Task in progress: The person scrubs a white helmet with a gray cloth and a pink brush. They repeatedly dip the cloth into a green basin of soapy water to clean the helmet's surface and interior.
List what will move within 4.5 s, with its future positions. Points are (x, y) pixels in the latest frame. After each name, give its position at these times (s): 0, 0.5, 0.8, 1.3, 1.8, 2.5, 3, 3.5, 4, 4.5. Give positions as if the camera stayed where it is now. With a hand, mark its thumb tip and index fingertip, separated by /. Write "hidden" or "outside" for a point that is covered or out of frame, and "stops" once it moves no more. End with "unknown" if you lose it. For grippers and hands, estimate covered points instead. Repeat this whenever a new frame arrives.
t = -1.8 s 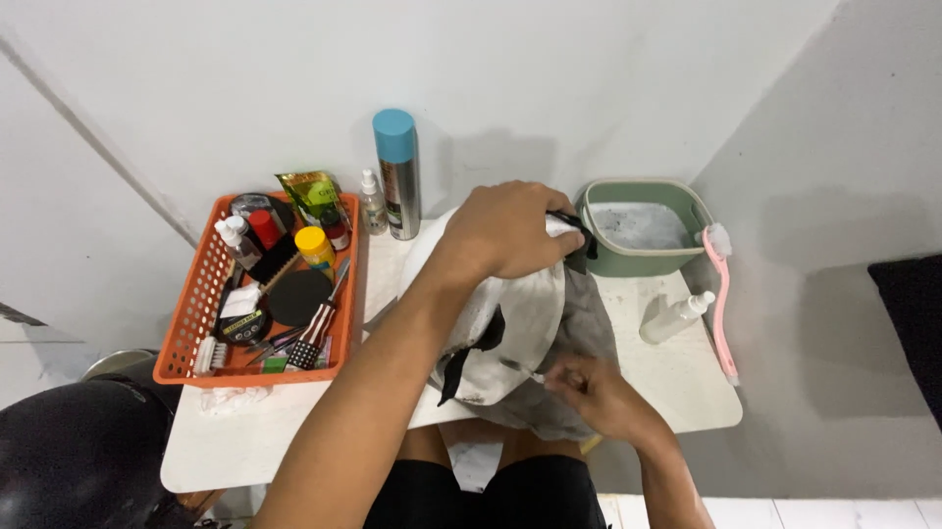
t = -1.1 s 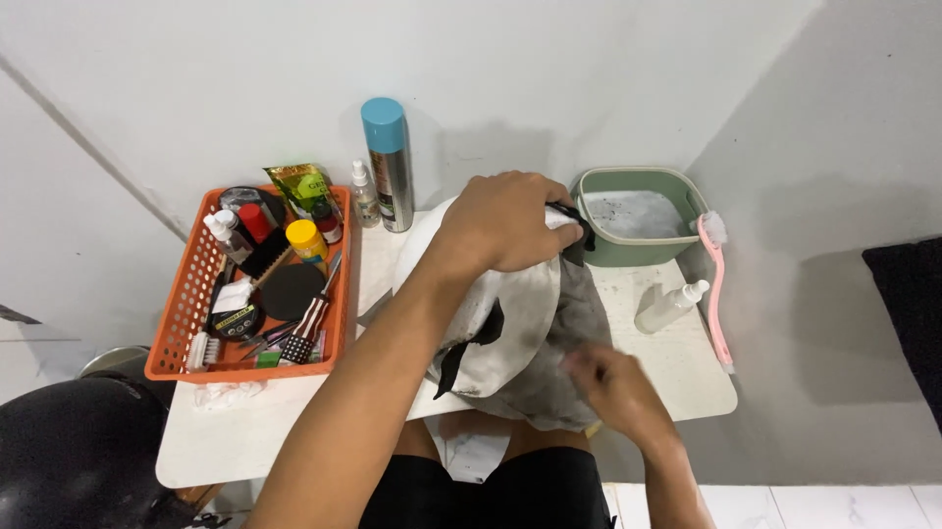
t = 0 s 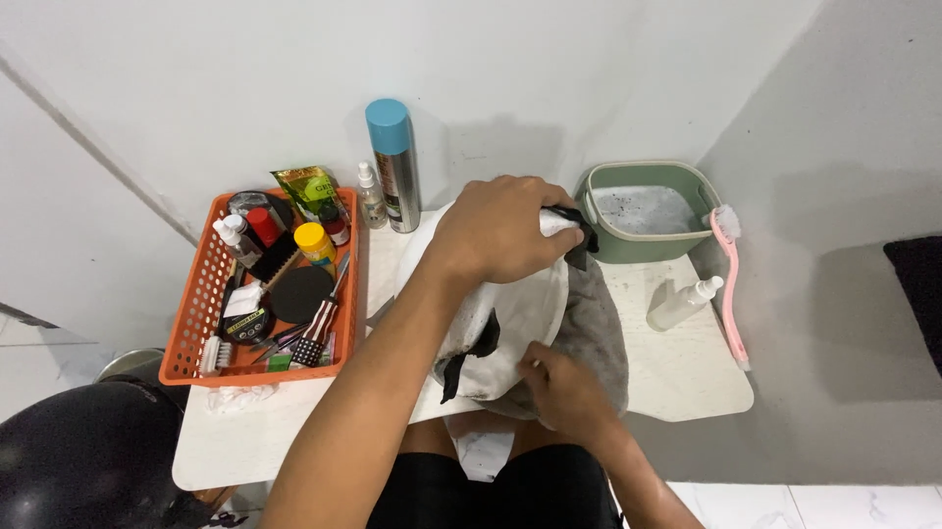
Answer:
clear toothbrush: (518, 364) (479, 368) (481, 375) (520, 375) (581, 346) (629, 205) (551, 343) (545, 332) (532, 324) (537, 356)
left hand: (577, 233)/(574, 211) (580, 236)/(575, 213) (578, 236)/(574, 212) (582, 235)/(577, 212) (577, 233)/(571, 210) (558, 222)/(550, 199) (554, 214)/(548, 197) (560, 222)/(553, 199) (564, 226)/(558, 203) (571, 223)/(561, 208)
right hand: (521, 367)/(524, 384) (489, 369)/(494, 389) (494, 372)/(491, 387) (526, 383)/(518, 391) (598, 358)/(587, 351) (634, 210)/(635, 207) (575, 346)/(558, 342) (551, 348)/(544, 349) (539, 338)/(530, 342) (545, 355)/(542, 365)

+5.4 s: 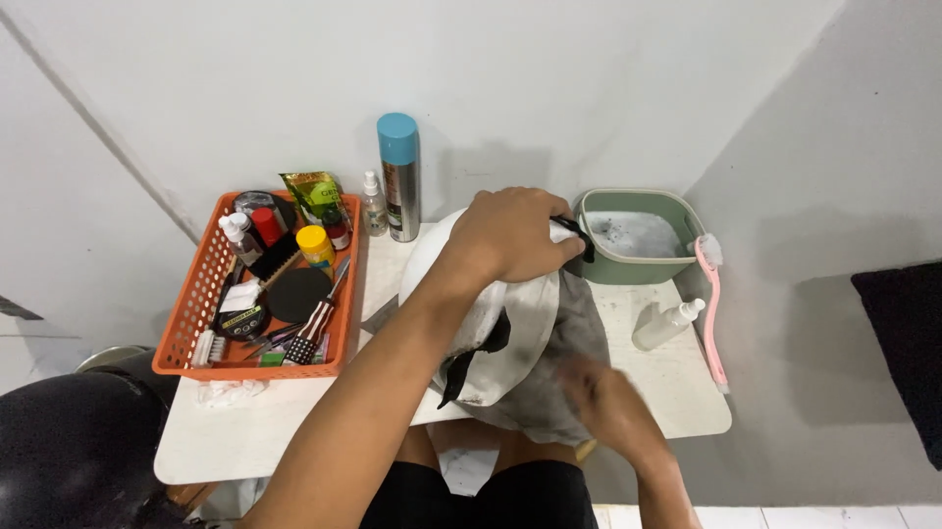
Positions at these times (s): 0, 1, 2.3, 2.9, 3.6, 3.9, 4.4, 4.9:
clear toothbrush: (553, 367) (560, 355) (492, 389) (520, 361) (549, 358) (544, 364) (575, 342) (549, 349)
right hand: (572, 375)/(556, 372) (569, 365)/(557, 366) (502, 397)/(498, 409) (524, 365)/(523, 377) (560, 375)/(552, 362) (550, 371)/(542, 361) (580, 355)/(571, 346) (554, 359)/(548, 366)

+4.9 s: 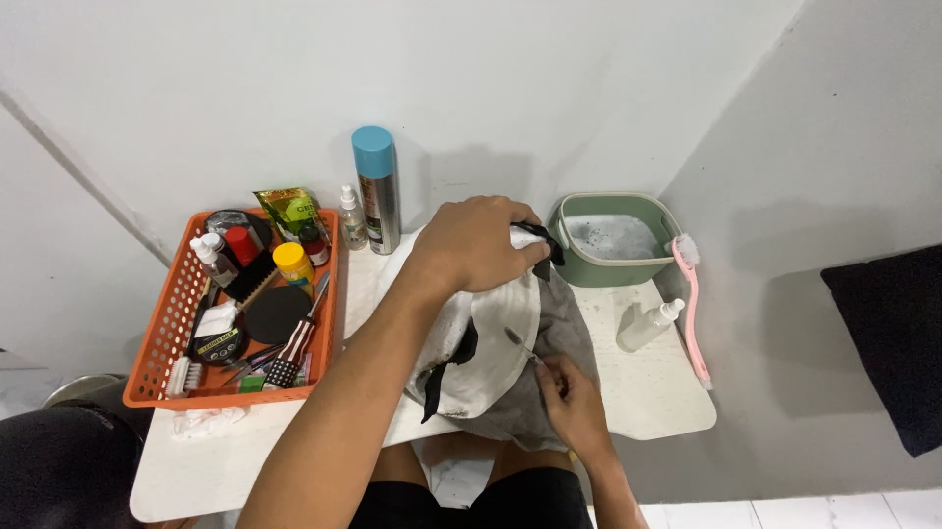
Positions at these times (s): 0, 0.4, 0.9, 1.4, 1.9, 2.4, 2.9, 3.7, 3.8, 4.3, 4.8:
clear toothbrush: (534, 357) (533, 359) (554, 359) (595, 234) (556, 324) (531, 335) (520, 341) (504, 383) (519, 368) (511, 375) (511, 383)
left hand: (546, 247)/(536, 231) (546, 247)/(537, 233) (542, 246)/(535, 230) (533, 254)/(531, 230) (525, 239)/(523, 219) (527, 241)/(524, 218) (527, 243)/(526, 218) (543, 251)/(536, 232) (545, 253)/(539, 236) (547, 253)/(538, 226) (556, 254)/(545, 230)
right hand: (540, 367)/(534, 375) (537, 369)/(534, 378) (560, 364)/(554, 367) (610, 239)/(612, 236) (571, 338)/(555, 331) (532, 353)/(526, 352) (521, 352)/(517, 350) (519, 371)/(514, 380) (522, 369)/(518, 378) (516, 375)/(515, 386) (518, 376)/(518, 387)

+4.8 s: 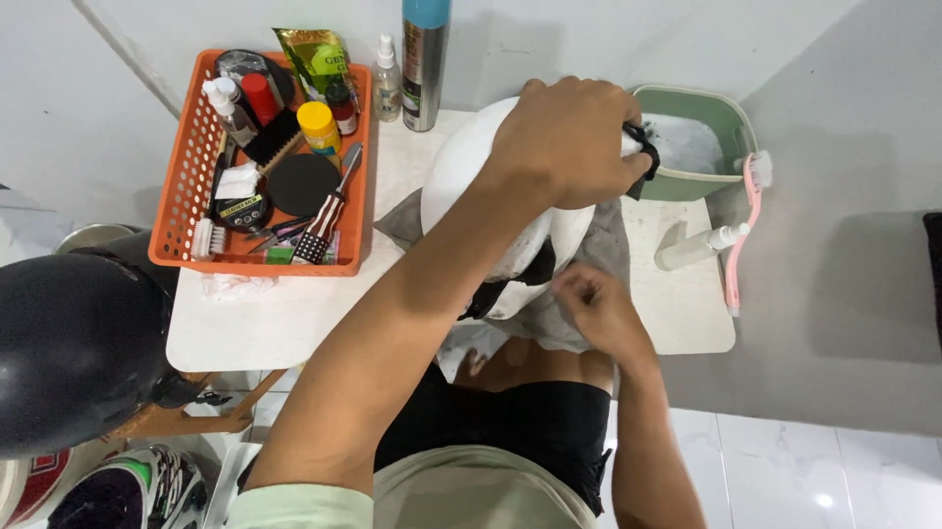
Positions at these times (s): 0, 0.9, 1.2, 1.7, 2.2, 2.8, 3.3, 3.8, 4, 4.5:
white helmet liner: (508, 206) (593, 178) (560, 180) (533, 163) (538, 153) (530, 155) (530, 159) (530, 162) stops
clear toothbrush: (549, 288) (543, 276) (539, 271) (540, 269) (562, 256) (559, 234) (550, 236) (549, 242) (541, 279) (545, 288)
left hand: (646, 154)/(632, 124) (608, 235)/(578, 112) (576, 274)/(531, 153) (499, 250)/(502, 125) (485, 219)/(488, 101) (482, 229)/(482, 114) (484, 231)/(485, 120) (482, 230)/(485, 121) (484, 236)/(487, 125) (495, 247)/(497, 138)
right hand: (557, 283)/(555, 293) (567, 273)/(559, 276) (564, 271)/(557, 275) (559, 266)/(553, 271) (575, 261)/(569, 254) (573, 235)/(570, 242) (562, 234)/(560, 248) (561, 241)/(560, 255) (565, 265)/(564, 272) (573, 268)/(569, 277)

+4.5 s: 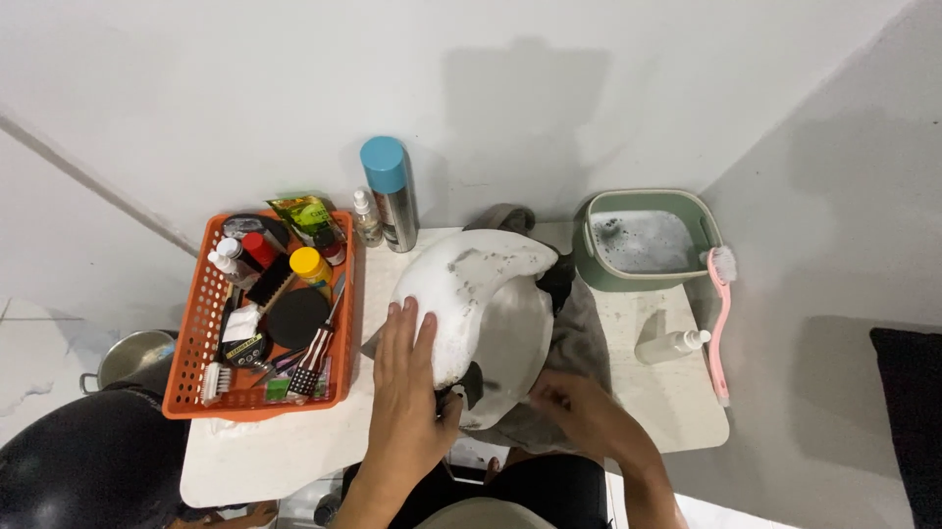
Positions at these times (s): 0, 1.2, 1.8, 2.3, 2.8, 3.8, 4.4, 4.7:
white helmet liner: (474, 322) (450, 330) (452, 335) (450, 341) (446, 332) (437, 324) (450, 334) (465, 342)
clear toothbrush: (523, 397) (612, 302) stops
pink long-handled brush: (720, 322) (720, 322) (722, 304) (721, 267) (683, 255) (709, 253) (631, 354) (545, 384)
left hand: (450, 391)/(430, 315) (407, 376)/(405, 329) (424, 378)/(420, 328) (422, 400)/(428, 323) (415, 405)/(418, 384) (401, 375)/(396, 317) (451, 409)/(428, 409) (438, 411)/(444, 410)
right hand: (536, 390)/(534, 397) (590, 355)/(616, 320) (703, 347)/(728, 323) (728, 294)/(714, 282) (706, 263)/(695, 273) (726, 276)/(711, 273) (659, 373)/(642, 359) (566, 402)/(548, 390)

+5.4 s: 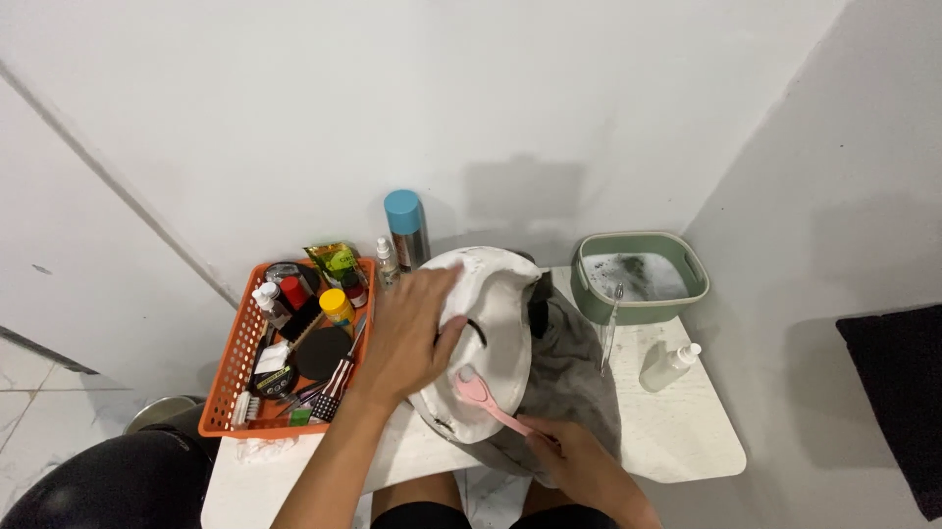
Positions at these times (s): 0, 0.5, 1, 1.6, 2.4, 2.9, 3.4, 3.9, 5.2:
pink long-handled brush: (505, 417) (515, 414) (513, 382) (516, 395) (483, 430) (514, 414) (507, 409) (516, 373) (538, 376)
left hand: (461, 316)/(464, 276) (479, 296)/(493, 262) (484, 309)/(493, 265) (480, 327)/(492, 282) (477, 332)/(485, 287) (497, 335)/(507, 286) (490, 332)/(505, 282) (476, 326)/(494, 276) (474, 338)/(488, 290)
right hand: (527, 435)/(506, 417) (528, 442)/(510, 419) (527, 390)/(517, 376) (523, 409)/(509, 398) (495, 437)/(476, 420) (532, 421)/(515, 413) (522, 409)/(507, 401) (529, 378)/(516, 374) (559, 408)/(537, 383)

